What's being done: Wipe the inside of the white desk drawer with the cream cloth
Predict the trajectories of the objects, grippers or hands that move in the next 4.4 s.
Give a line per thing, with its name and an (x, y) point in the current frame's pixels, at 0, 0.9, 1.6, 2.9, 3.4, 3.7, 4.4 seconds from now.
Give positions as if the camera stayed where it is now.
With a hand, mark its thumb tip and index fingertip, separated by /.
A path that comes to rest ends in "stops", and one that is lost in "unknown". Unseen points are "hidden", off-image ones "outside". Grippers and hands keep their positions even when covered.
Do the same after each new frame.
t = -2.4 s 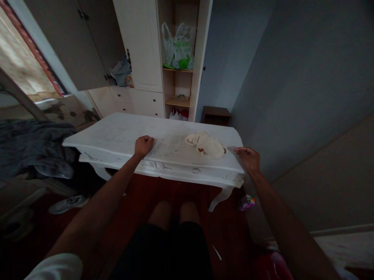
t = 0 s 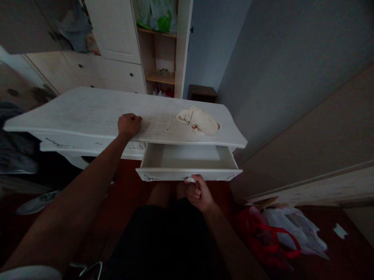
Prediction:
cream cloth: (199, 121) (199, 121) (203, 122) (164, 164) (167, 159) (186, 159) (203, 160)
white desk drawer: (189, 163) (189, 178) (191, 181) stops
left hand: (138, 119)/(139, 122) (145, 121)/(143, 124) (205, 127)/(201, 117) (171, 151)/(164, 150) (184, 151)/(176, 148) (205, 154)/(201, 145) (220, 167)/(217, 161)
right hand: (192, 175)/(187, 182) (191, 206)/(184, 213) (190, 206)/(181, 213) (191, 211)/(185, 220) (192, 210)/(185, 221) (192, 210)/(186, 221) (189, 211)/(184, 216)

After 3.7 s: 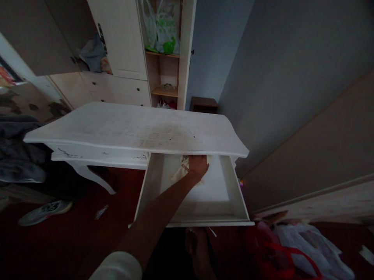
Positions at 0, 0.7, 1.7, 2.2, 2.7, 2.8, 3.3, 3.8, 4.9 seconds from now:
cream cloth: (188, 169) (206, 170) (199, 192) (184, 188) (169, 183) (169, 181) (173, 171) (175, 171) (209, 169)
left hand: (207, 163)/(203, 155) (223, 177)/(220, 171) (213, 210)/(218, 212) unknown

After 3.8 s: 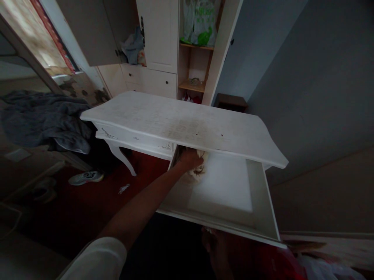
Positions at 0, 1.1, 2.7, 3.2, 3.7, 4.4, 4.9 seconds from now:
cream cloth: (196, 166) (232, 172) (195, 195) (193, 184) (192, 174) (196, 173) (216, 168)
left hand: (201, 159)/(195, 152) (246, 178)/(243, 166) (193, 200)/(209, 204) unknown

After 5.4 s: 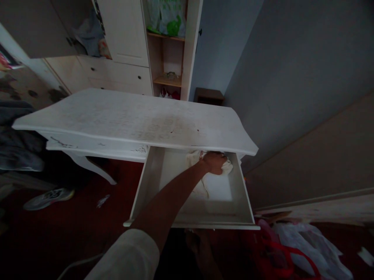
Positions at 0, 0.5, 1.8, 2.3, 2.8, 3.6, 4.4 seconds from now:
cream cloth: (209, 164) (213, 190) (155, 203) (193, 211) (235, 202) (211, 177) (195, 179)
left hand: (220, 170)/(224, 162) (224, 199)/(230, 194) (147, 221)/(163, 198) (213, 238)/(217, 214) (256, 216)/(255, 197) (222, 165)/(226, 157) (196, 180)/(203, 167)

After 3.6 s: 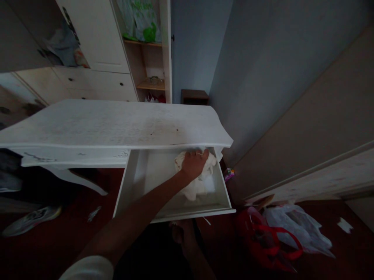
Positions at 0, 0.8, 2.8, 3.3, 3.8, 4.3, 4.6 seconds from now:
cream cloth: (195, 173) (180, 177) (138, 126) stops
white desk drawer: (173, 184) (173, 184) (175, 183) (176, 177) (173, 164) (174, 157) (174, 155)
left hand: (202, 160)/(205, 152) (180, 177)/(186, 164) (110, 125)/(111, 126) stops
right hand: (177, 219)/(171, 227) (179, 218)/(173, 227) (180, 219)/(170, 225) (183, 200)/(174, 207) (176, 171)/(170, 178) (177, 152)/(171, 159) (177, 150)/(171, 157)

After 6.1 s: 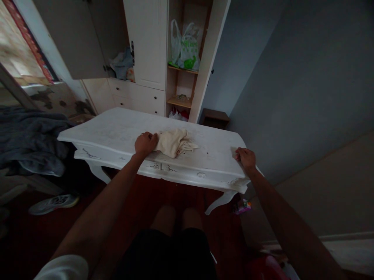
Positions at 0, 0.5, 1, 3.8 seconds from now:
cream cloth: (174, 143) (180, 146) (178, 179) (198, 186)
left hand: (156, 135)/(153, 137) (183, 148)/(181, 133) (173, 182)/(168, 169) (194, 179)/(192, 175)

